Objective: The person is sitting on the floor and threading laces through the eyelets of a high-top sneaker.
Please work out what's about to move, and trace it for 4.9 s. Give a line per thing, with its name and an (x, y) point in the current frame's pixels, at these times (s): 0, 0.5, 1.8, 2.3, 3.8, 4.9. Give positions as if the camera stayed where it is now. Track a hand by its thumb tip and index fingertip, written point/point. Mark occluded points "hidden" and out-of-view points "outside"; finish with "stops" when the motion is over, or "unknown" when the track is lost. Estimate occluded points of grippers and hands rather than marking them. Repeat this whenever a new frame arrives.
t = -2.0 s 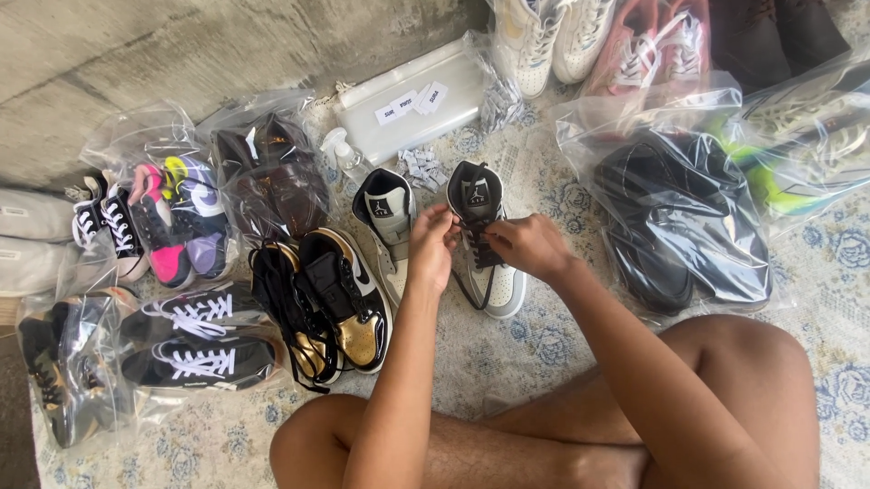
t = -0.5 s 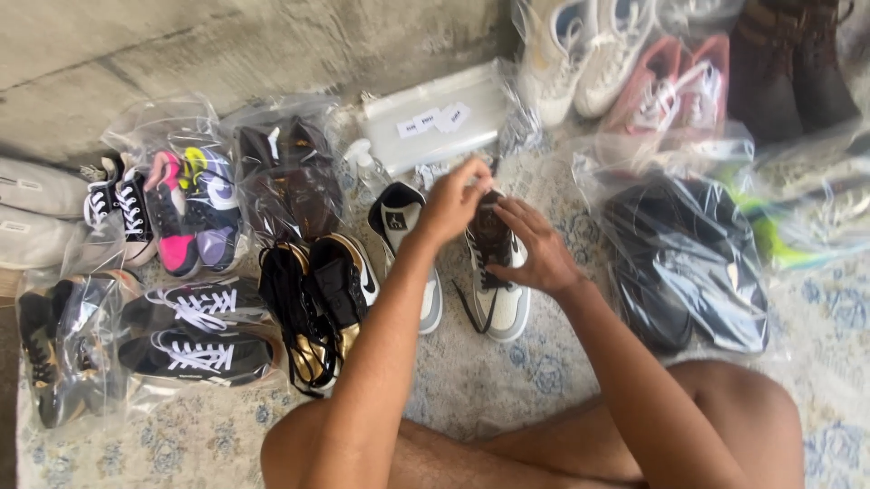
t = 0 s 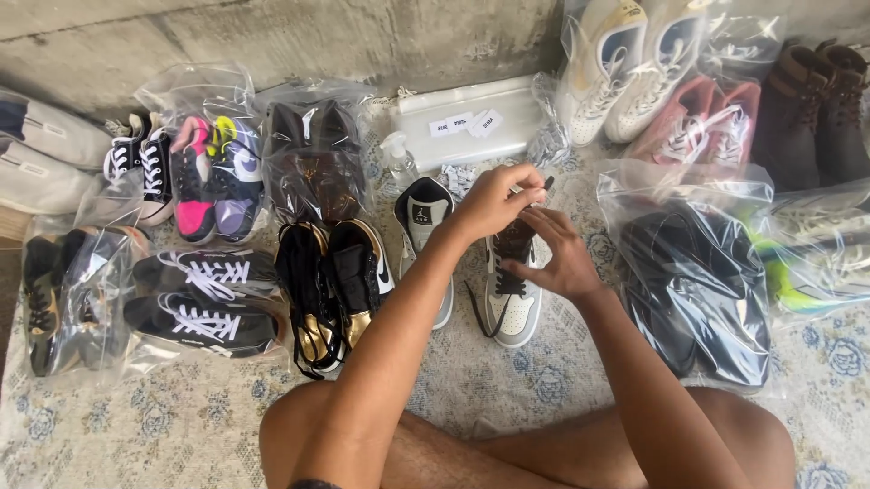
grey and white high-top sneaker: (513, 278) (515, 269) (518, 267) (518, 265) (518, 255) (515, 269)
black shoelace: (511, 253) (515, 255) (517, 255) (517, 262) (514, 265) (501, 294)
left hand: (547, 191)/(545, 192) (494, 228)/(507, 211) (497, 227)/(503, 221) (499, 226)/(500, 198) (503, 271)/(499, 268) (503, 254)/(521, 246)
right hand: (506, 265)/(520, 219) (521, 203)/(523, 209) (533, 201)/(532, 204) (545, 221)/(543, 199) (503, 287)/(505, 293) (520, 395)/(522, 404)

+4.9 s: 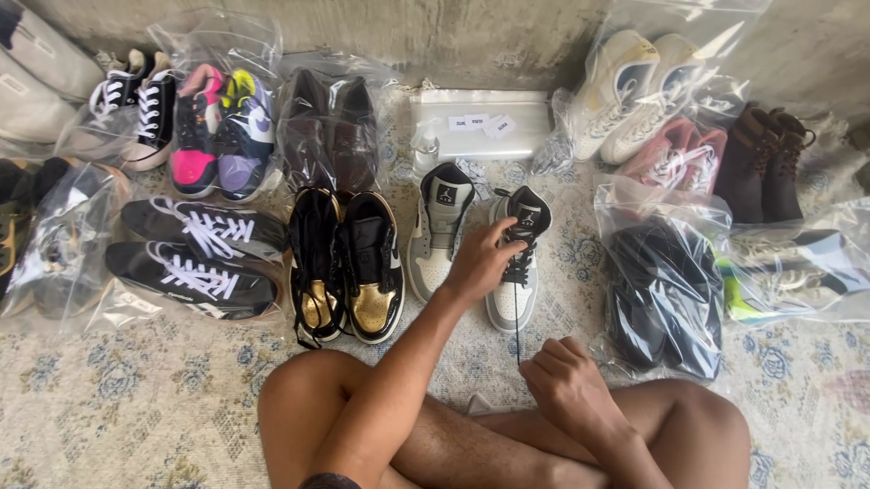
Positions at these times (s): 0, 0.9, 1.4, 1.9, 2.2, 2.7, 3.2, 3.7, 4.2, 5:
black shoelace: (517, 278) (533, 284) (545, 286) (540, 280) (541, 277) (534, 267) (531, 268) (530, 277) (531, 255) (535, 265)
left hand: (506, 250)/(523, 243) (524, 308)/(517, 302) (550, 311)/(548, 307) (530, 282)/(534, 289) (525, 284)/(529, 286) (538, 289)/(540, 286) (541, 294)/(544, 296) (542, 307)/(544, 312) (527, 279)/(543, 267) (521, 274)/(525, 273)
right hand: (531, 370)/(533, 378) (607, 280)/(602, 277) (576, 284)/(581, 280) (580, 305)/(581, 302) (595, 295)/(597, 293) (542, 287)/(520, 295) (557, 270)/(551, 263) (596, 243)/(592, 240) (542, 281)/(534, 290) (551, 284)/(545, 278)

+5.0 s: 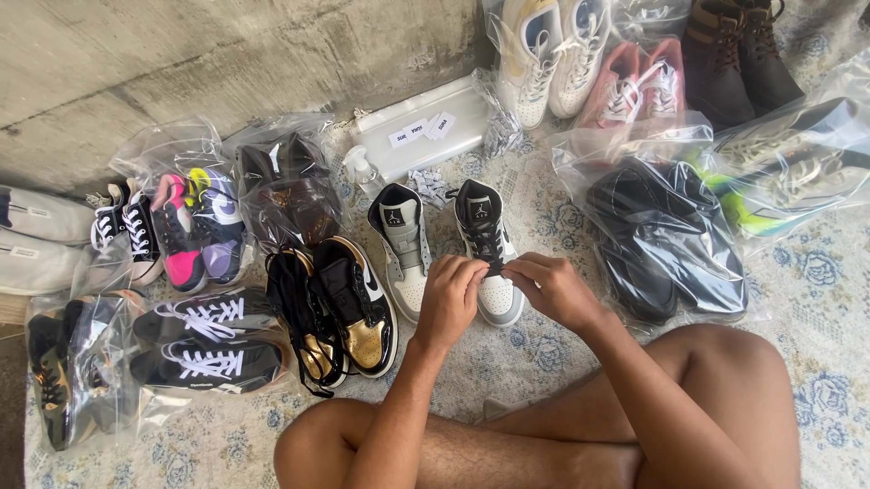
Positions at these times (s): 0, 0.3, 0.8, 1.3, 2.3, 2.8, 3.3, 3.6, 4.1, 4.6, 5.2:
grey and white high-top sneaker: (488, 250) (488, 250) (488, 250) (501, 263) (480, 249) (483, 249) (484, 250) (484, 251) (480, 247) stops
black shoelace: (491, 258) (492, 261) (492, 253) (520, 249) (482, 237) (482, 240) (482, 243) (481, 244) (477, 236) (478, 218) (467, 222)
left hand: (482, 270)/(487, 268) (470, 264)/(474, 263) (491, 273)/(496, 268) (508, 202)/(491, 199) (473, 205)/(472, 199) (475, 207)/(474, 198) (471, 215)/(478, 203) (468, 218)/(475, 213) (452, 215)/(456, 212) (405, 236)/(408, 230) (326, 263)/(324, 255)
right hand: (512, 273)/(504, 269) (532, 276)/(525, 278) (510, 276)/(507, 268) (538, 213)/(536, 210) (501, 210)/(499, 210) (498, 208)/(495, 208) (496, 207)/(492, 208) (489, 207)/(490, 207) stops

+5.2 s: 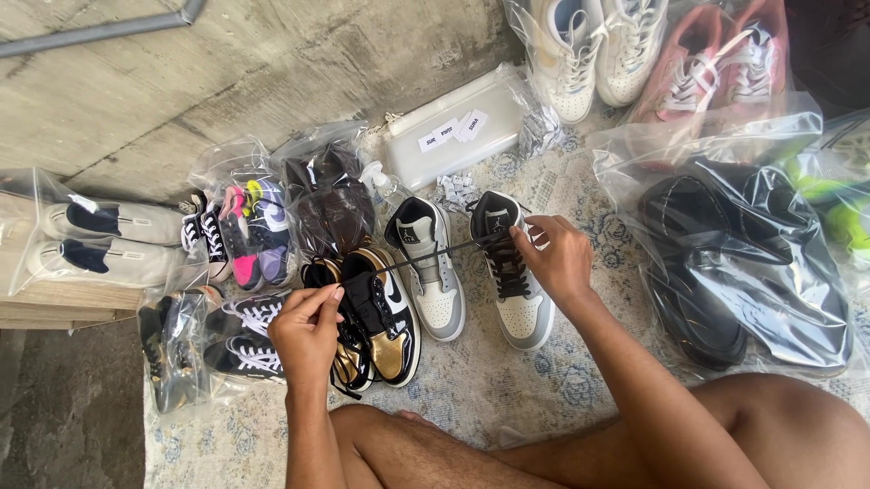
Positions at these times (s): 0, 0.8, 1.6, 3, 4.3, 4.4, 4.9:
grey and white high-top sneaker: (511, 272) (512, 267) (518, 277) (531, 280) (536, 281) (540, 281) (542, 273)
black shoelace: (487, 250) (517, 283) (505, 273) (525, 273) (533, 279) (535, 280) (536, 272)
left hand: (335, 293)/(333, 285) (547, 398)/(554, 404) (521, 225)/(514, 235) (506, 257)/(511, 248) (494, 240)/(505, 238) (500, 237)/(513, 234) (501, 215)/(503, 219)
right hand: (520, 230)/(530, 221) (508, 249)/(512, 265) (514, 257)/(511, 266) (537, 246)/(525, 232) (554, 291)/(553, 280) (559, 298)/(553, 291) (548, 306)/(554, 321)

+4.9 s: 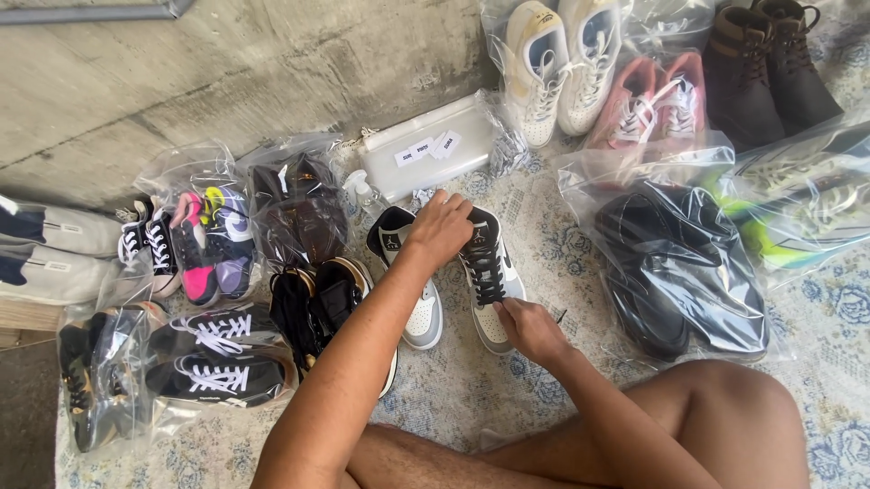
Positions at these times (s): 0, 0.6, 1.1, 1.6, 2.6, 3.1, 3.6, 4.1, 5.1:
black shoelace: (487, 276) (488, 289) (487, 293) (451, 294) (437, 299) stops
left hand: (454, 225)/(456, 229) (482, 312)/(484, 316) (508, 367)/(499, 380) (478, 286)/(480, 269) (470, 256)/(479, 241) (471, 264)/(480, 242) (474, 254)/(475, 252) (469, 250)/(466, 254) (473, 250)/(473, 249)
right hand: (499, 306)/(504, 321) (492, 314)/(506, 322) (511, 302)/(517, 303) (487, 235)/(483, 228) (487, 248)/(484, 243) (517, 262)/(494, 244) (524, 260)/(501, 238) (507, 259)/(497, 249) (504, 248)/(504, 244)

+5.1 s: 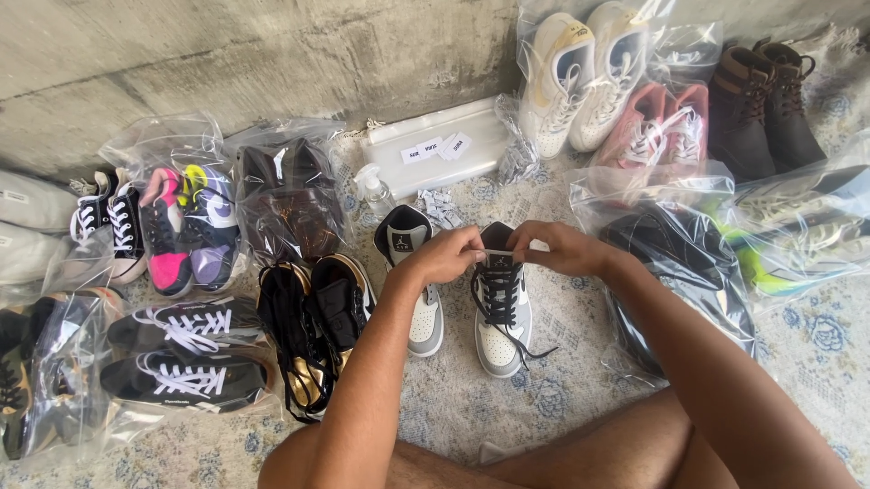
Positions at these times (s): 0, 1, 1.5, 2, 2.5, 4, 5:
grey and white high-top sneaker: (500, 300) (507, 306) (505, 308) (498, 316) (523, 334) (525, 313) (505, 323)
left hand: (480, 258)/(478, 256) (478, 274)/(498, 245) (460, 317)/(455, 289) (486, 314)/(446, 254) (505, 326)/(479, 266) (501, 280)/(495, 274) (454, 300)/(448, 293)
right hand: (518, 258)/(517, 254) (501, 296)/(508, 274) (509, 277)/(509, 266) (517, 292)/(508, 295) (523, 307)/(504, 291) (558, 370)/(571, 308) (556, 341)/(558, 299)

